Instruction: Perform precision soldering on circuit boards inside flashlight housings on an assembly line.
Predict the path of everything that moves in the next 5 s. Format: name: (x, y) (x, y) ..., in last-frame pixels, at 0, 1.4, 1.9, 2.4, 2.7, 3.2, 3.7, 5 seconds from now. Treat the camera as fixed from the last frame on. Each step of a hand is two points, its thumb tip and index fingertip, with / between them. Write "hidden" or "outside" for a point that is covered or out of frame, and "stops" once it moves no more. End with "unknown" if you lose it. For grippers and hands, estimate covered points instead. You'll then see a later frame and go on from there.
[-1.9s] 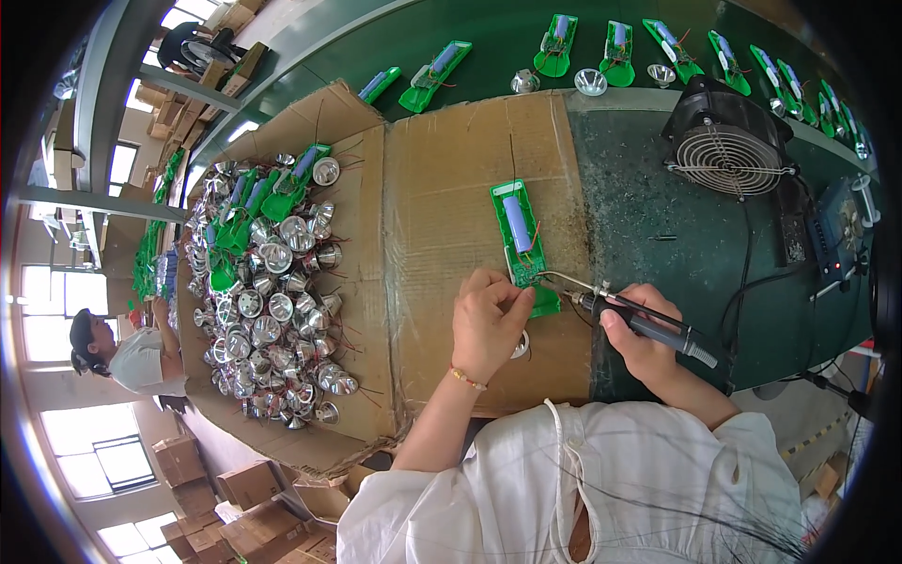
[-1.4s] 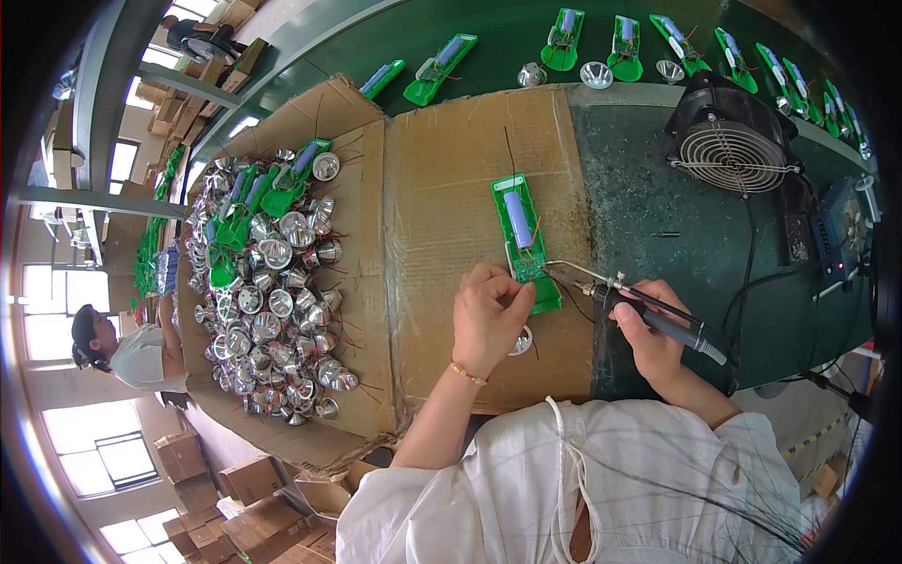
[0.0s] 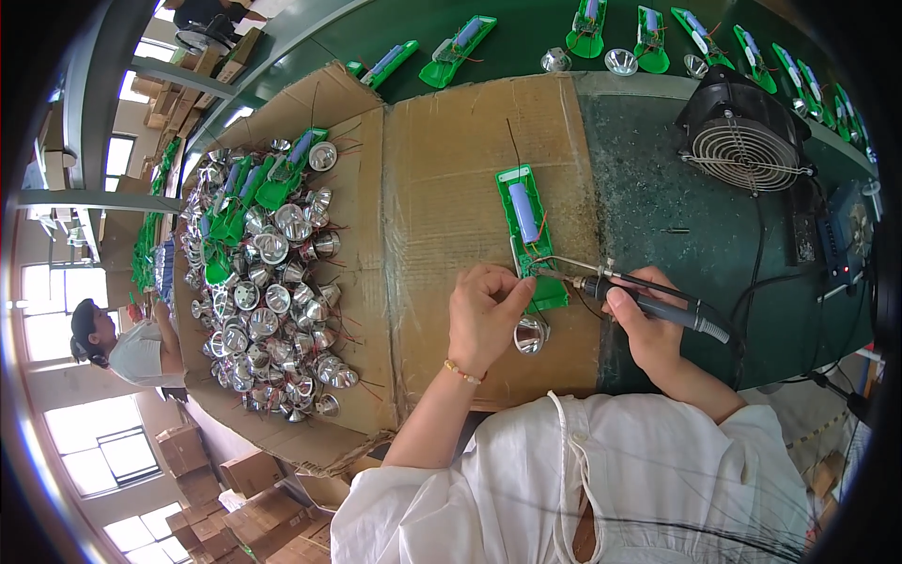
soldering iron: (654, 306) (680, 299) (677, 297) (671, 296) (667, 291) (685, 283) (686, 284) (685, 295)
green flashlight housing: (530, 237) (516, 219) (535, 187) (577, 14) stops
green flashlight housing: (458, 51) (458, 51) (458, 51) (458, 51) (486, 56) (514, 222) stops
silver reflector cup: (530, 334) (510, 309) (540, 160) (555, 47) stops
left hand: (529, 280)/(519, 289) (481, 260)/(472, 262) (511, 241)/(474, 263) (481, 4)/(479, 8) (456, 74)/(449, 79) (387, 278)/(337, 263) (369, 284)/(334, 275) (404, 194)/(403, 194)
right hand: (612, 291)/(616, 287) (648, 278)/(653, 273) (644, 278)/(650, 273) (634, 280)/(642, 276) (632, 275)/(641, 272) (656, 263)/(656, 259) (652, 261)/(652, 257) (647, 272)/(649, 271)

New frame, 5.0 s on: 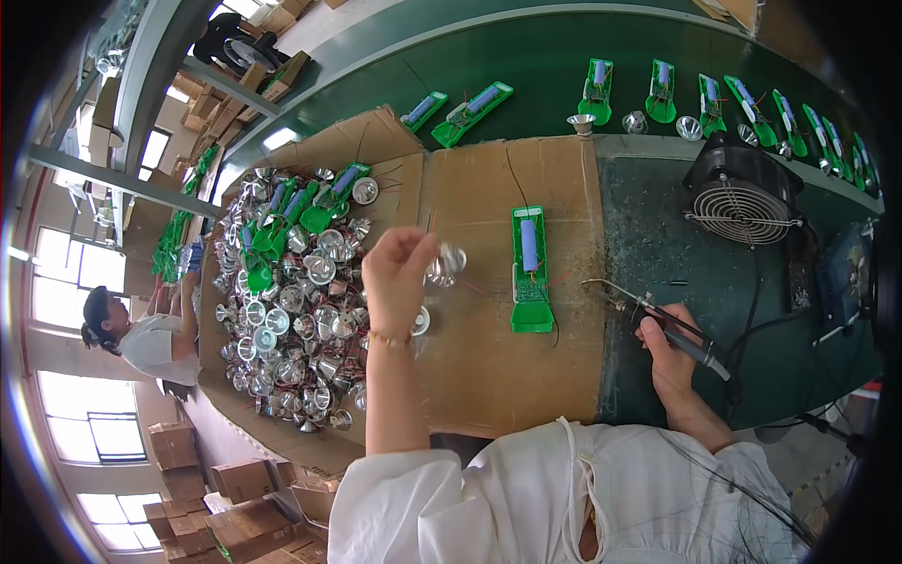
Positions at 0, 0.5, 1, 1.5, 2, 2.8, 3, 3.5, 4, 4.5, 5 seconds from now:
soldering iron: (679, 340) (654, 350) (638, 343) (642, 340) (642, 338) (633, 332) (633, 333) (669, 338) (678, 331) (682, 326) (684, 321)
green flashlight housing: (530, 269) (530, 269) (530, 269) (530, 269) (530, 269) (530, 269) (530, 269) (527, 268) (536, 264) (603, 97) (603, 97)
green flashlight housing: (472, 113) (472, 113) (472, 113) (472, 113) (472, 113) (472, 113) (472, 113) (472, 113) (472, 113) (538, 91) (539, 187)
silver reflector cup: (445, 264) (501, 360) (503, 361) (506, 361) (508, 359) (507, 356) (507, 353) (511, 356) (527, 359) (571, 128) (571, 128)
left hand: (435, 237)/(433, 236) (515, 313)/(511, 314) (522, 309)/(516, 312) (521, 308)/(515, 312) (522, 307)/(518, 313) (522, 309)/(516, 315) (523, 311)/(517, 318) (514, 315)/(508, 318) (495, 318)/(495, 322) (529, 96)/(518, 73) (537, 237)/(520, 181)
right hand: (645, 319)/(648, 318) (616, 337)/(627, 327) (595, 330)/(604, 324) (604, 321)/(611, 318) (605, 321)/(613, 317) (591, 316)/(599, 314) (592, 318)/(599, 316) (632, 319)/(639, 315) (644, 308)/(648, 306) (648, 301)/(653, 299) (650, 294)/(653, 294)

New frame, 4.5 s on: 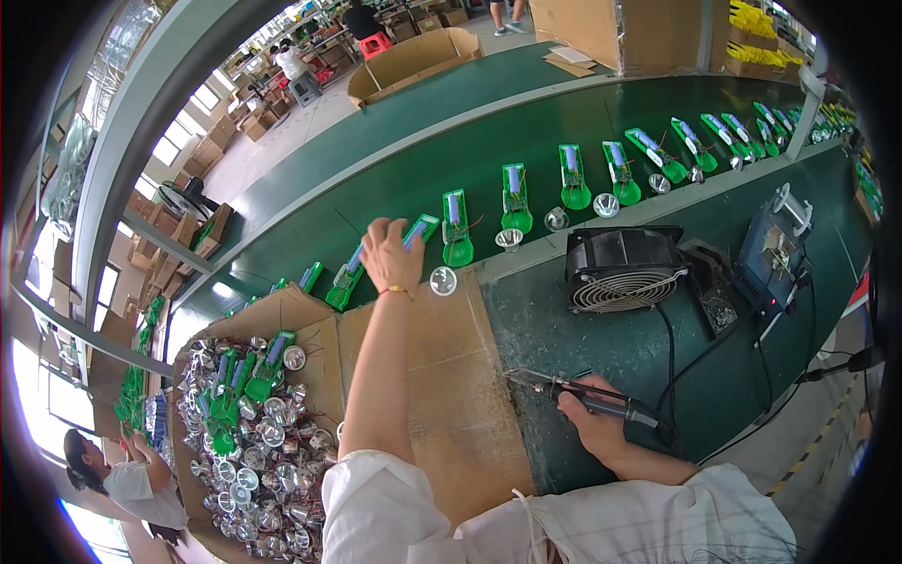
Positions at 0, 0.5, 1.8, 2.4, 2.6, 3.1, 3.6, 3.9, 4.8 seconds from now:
soldering iron: (603, 403) (602, 400) (567, 448) (565, 444) (572, 438) (564, 440) (564, 434) (578, 431) (589, 412)
green flashlight housing: (416, 240) (424, 340) (460, 405) (460, 405) (460, 405) (460, 405) (460, 405) (455, 407) (441, 250)
green flashlight housing: (347, 278) (347, 278) (347, 278) (347, 278) (347, 278) (347, 278) (347, 278) (347, 278) (387, 256)
silver reflector cup: (370, 423) (370, 423) (449, 483) (447, 483) (446, 483) (444, 483) (441, 483) (439, 482) (428, 289)
left hand: (416, 238)/(402, 218) (445, 371)/(417, 328) (452, 445)/(450, 446) (458, 439)/(456, 444) (459, 439)/(457, 444) (455, 435)/(451, 443) (455, 435)/(453, 445) (455, 434)/(452, 444) (389, 289)/(372, 278)
right hand: (562, 395)/(567, 391) (560, 390)/(566, 387) (531, 446)/(538, 434) (526, 443)/(533, 435) (536, 434)/(544, 425) (524, 438)/(532, 430) (527, 431)/(532, 426) (540, 425)/(545, 416) (548, 403)/(554, 397)

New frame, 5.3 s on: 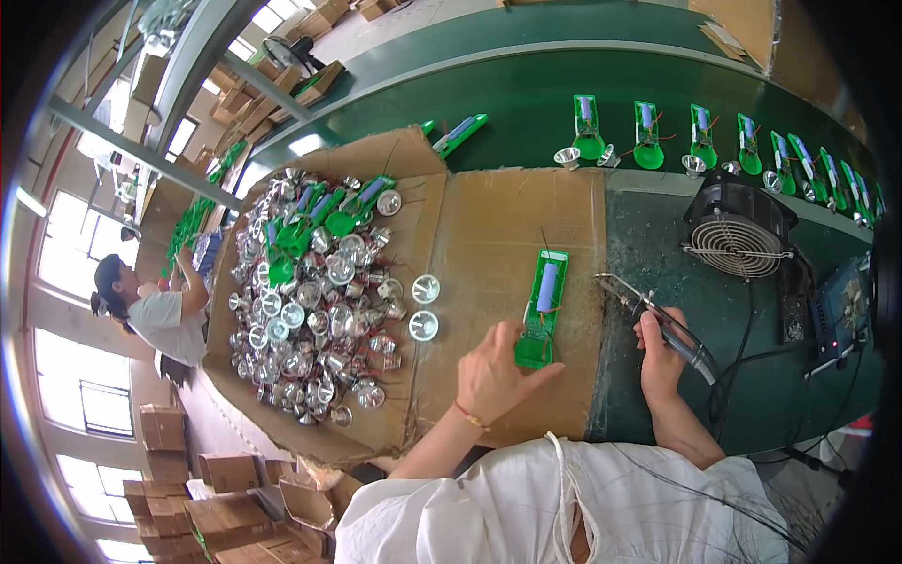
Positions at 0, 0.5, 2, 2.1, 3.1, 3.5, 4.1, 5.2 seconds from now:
soldering iron: (676, 340) (673, 340) (638, 386) (637, 387) (635, 393) (652, 392) (683, 363) (690, 360)
green flashlight housing: (541, 307) (544, 316) (544, 316) (544, 316) (544, 316) (544, 316) (549, 254) (569, 152)
silver reflector cup: (424, 289) (426, 291) (506, 388) (505, 389) hidden hidden (536, 327) (542, 168)
left hand: (555, 357)/(519, 329) (430, 260)/(417, 261) (530, 345)/(522, 350) (530, 345)/(522, 350) (533, 351)/(528, 350) (532, 350)/(526, 351) (530, 294)/(526, 300) (446, 339)/(427, 357)
right hand: (646, 312)/(648, 312) (635, 308)/(638, 309) (602, 367)/(610, 363) (603, 367)/(610, 364) (601, 374)/(610, 372) (617, 372)/(623, 366) (656, 340)/(662, 337) (662, 331)/(662, 331)

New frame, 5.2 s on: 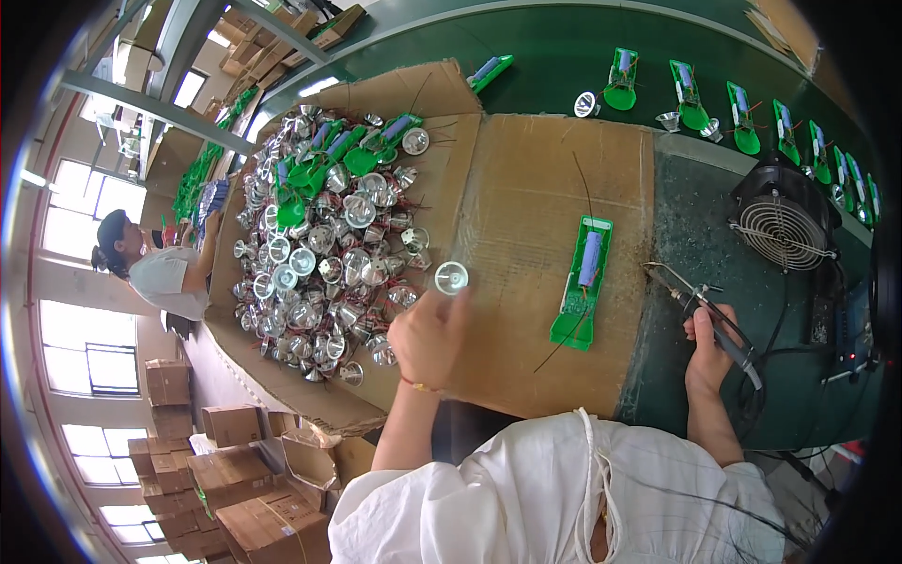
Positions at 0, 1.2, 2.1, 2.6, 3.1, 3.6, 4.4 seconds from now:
soldering iron: (724, 341) (671, 369) (677, 368) (679, 375) (675, 377) (675, 378) (703, 364)
silver reflector cup: (451, 278) hidden hidden hidden (553, 363) stops
left hand: (473, 294)/(451, 313) (556, 314)/(548, 319) (558, 314)/(547, 319) (562, 326)/(560, 324) stops
right hand: (700, 307)/(698, 307) (637, 347)/(646, 345) (646, 345)/(651, 341) (646, 350)/(653, 348) (641, 352)/(649, 349) (641, 354)/(648, 351) (680, 336)/(683, 332)

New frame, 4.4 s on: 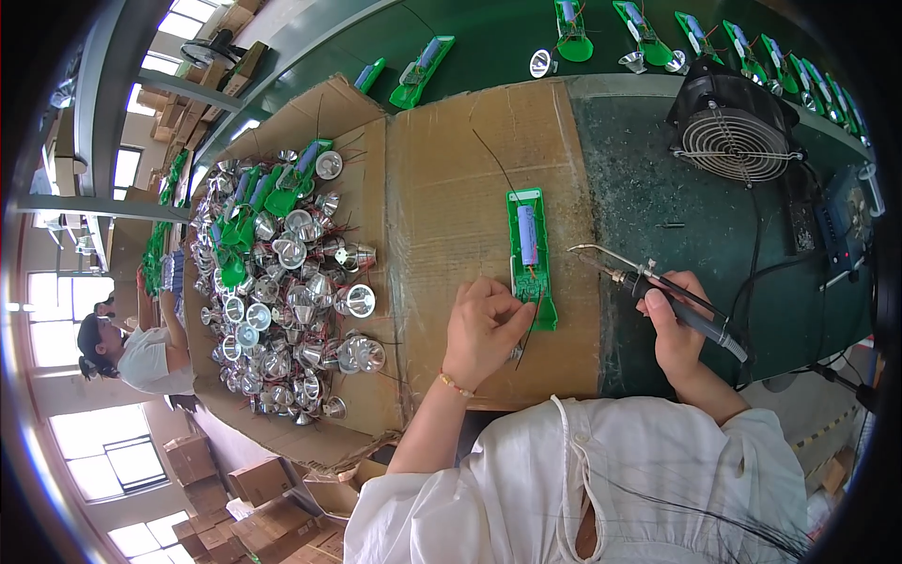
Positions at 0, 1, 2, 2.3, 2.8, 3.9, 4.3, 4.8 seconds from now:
soldering iron: (685, 313) (677, 300) (687, 308) (631, 318) (627, 313) (636, 316) (646, 314) (673, 310)
green flashlight housing: (530, 259) (522, 39) stops
green flashlight housing: (421, 70) (442, 65) (511, 249) stops
silver reflector cup: (516, 352) (493, 74) stops
silver reflector cup: (358, 300) hidden (459, 318) (497, 340) (500, 339) (516, 337) stops
left hand: (529, 308)/(523, 310) (442, 100)/(426, 81) (446, 289)/(444, 291) (499, 294)/(493, 297) (501, 293)/(497, 299) (511, 294)/(501, 296) (510, 293)/(502, 296) (473, 278)/(477, 288)
right hand: (651, 290)/(655, 284) (645, 281)/(651, 278) (645, 283)/(652, 277) (586, 304)/(596, 297) (582, 297)/(592, 294) (591, 300)/(601, 296) (603, 297)/(612, 292) (637, 290)/(642, 284)

